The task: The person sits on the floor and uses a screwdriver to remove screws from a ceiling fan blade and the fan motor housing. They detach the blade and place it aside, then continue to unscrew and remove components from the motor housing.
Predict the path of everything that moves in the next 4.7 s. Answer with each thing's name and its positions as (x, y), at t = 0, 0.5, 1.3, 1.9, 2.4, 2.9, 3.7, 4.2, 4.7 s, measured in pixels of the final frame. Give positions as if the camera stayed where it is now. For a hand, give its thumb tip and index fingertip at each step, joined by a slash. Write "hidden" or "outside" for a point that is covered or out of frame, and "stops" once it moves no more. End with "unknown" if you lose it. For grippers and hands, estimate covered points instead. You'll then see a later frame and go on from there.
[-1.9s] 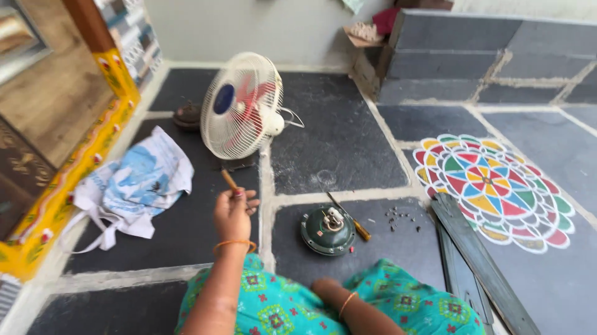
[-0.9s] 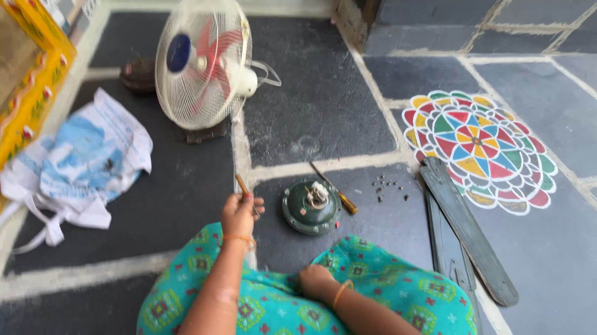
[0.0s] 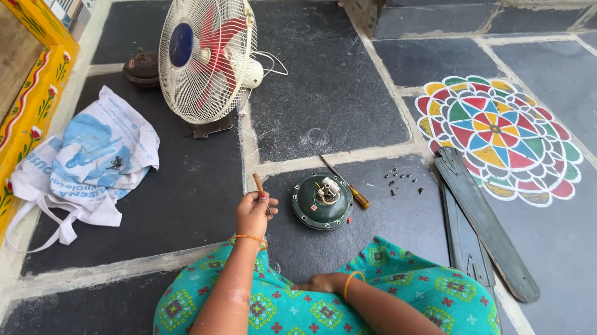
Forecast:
small screwdriver with orange-brown handle: (261, 192) (268, 192) (265, 193) (266, 193) (269, 191) (262, 195) (322, 219) (364, 186) (350, 191)
left hand: (266, 193)/(269, 194) (272, 196)/(275, 198) (269, 197)/(272, 200) (270, 197)/(274, 199) (273, 197)/(276, 199) (267, 200)/(270, 201) (318, 223)/(315, 216) (326, 203)/(319, 182) (327, 195)/(317, 180)
right hand: (297, 291)/(293, 290) (293, 300)/(285, 297) (297, 294)/(298, 292) (294, 293)/(297, 298) (291, 303)/(288, 304) (292, 303)/(289, 295) (338, 220)/(335, 205) (368, 187)/(365, 186) (354, 194)/(352, 189)

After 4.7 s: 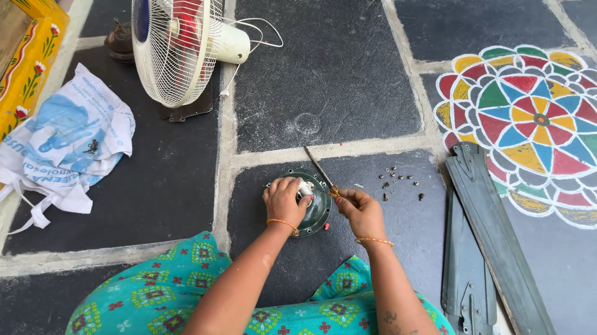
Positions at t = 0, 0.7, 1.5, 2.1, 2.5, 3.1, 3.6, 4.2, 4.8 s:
small screwdriver with orange-brown handle: (336, 196) (329, 199) (315, 209) (315, 215) stops
left hand: (310, 198)/(300, 180) (306, 208)/(302, 179) (299, 213)/(301, 184) stops
right hand: (339, 201)/(339, 193) (334, 206)/(335, 196) (320, 215)/(323, 206) (318, 221)/(317, 223) stops

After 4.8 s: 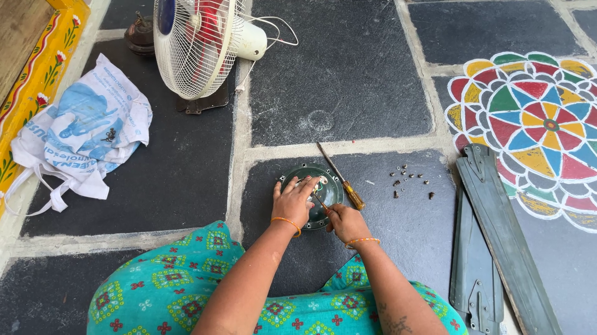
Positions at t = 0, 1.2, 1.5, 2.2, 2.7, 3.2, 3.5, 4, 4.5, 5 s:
right hand: (330, 211)/(328, 213) (332, 209)/(330, 212) (329, 212)/(327, 215) (326, 215)/(325, 216) (328, 213)/(326, 215) (321, 217)/(322, 217) (323, 214)/(328, 213) (326, 206)/(326, 207) (325, 210)/(324, 201) (327, 205)/(324, 198)

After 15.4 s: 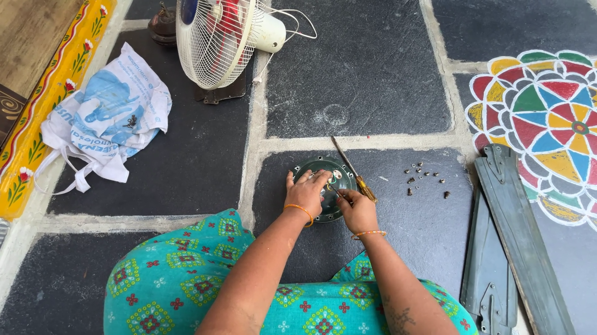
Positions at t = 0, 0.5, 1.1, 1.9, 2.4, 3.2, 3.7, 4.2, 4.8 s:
right hand: (339, 199)/(340, 192) (340, 201)/(340, 194) (339, 202)/(339, 194) (338, 202)/(338, 193) (343, 201)/(339, 194) (341, 199)/(339, 196) (343, 201)/(343, 196) (333, 194)/(331, 193) (329, 186)/(329, 194)

